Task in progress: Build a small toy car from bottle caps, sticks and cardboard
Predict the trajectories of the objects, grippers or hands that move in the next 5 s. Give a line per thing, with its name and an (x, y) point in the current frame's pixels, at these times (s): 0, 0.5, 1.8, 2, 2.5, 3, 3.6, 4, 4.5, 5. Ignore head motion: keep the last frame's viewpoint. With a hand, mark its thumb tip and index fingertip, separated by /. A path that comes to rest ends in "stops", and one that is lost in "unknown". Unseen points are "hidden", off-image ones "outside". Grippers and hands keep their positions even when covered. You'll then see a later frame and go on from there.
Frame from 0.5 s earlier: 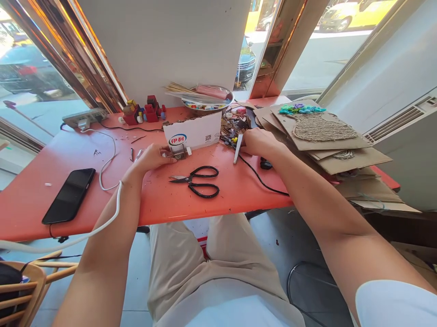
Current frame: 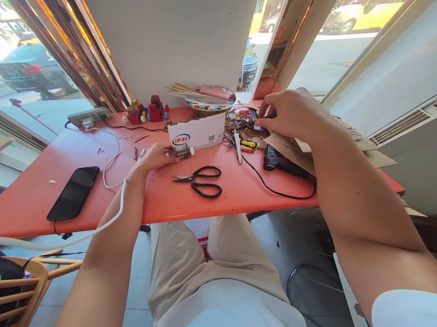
white printed cardboard piece: (198, 132) (199, 132) (199, 130) (199, 130) (195, 134) (190, 126) (169, 110) (157, 100) (135, 93) (192, 207)
black marker pen: (257, 124) (237, 161) (205, 148) (205, 148) (216, 136) (200, 107) (214, 140) (218, 151) (221, 154) (221, 154)
black-handled scissors: (198, 181) (198, 181) (198, 181) (198, 181) (198, 181) (198, 181) (198, 181) (198, 181) (195, 182) (217, 174)
left hand: (179, 160)/(179, 155) (179, 160)/(180, 154) (179, 161)/(181, 157) (179, 161)/(180, 157) (180, 161)/(183, 153) (178, 148)/(177, 140) (157, 123)/(155, 127) (142, 117)/(138, 121) (117, 128)/(120, 132) (143, 188)/(149, 190)
right hand: (256, 126)/(255, 124) (233, 163)/(235, 165) (190, 148)/(185, 151) (190, 148)/(185, 150) (200, 132)/(192, 133) (189, 115)/(183, 114) (214, 143)/(203, 144) (220, 154)/(212, 158) (197, 178)/(193, 172) (209, 198)/(200, 187)

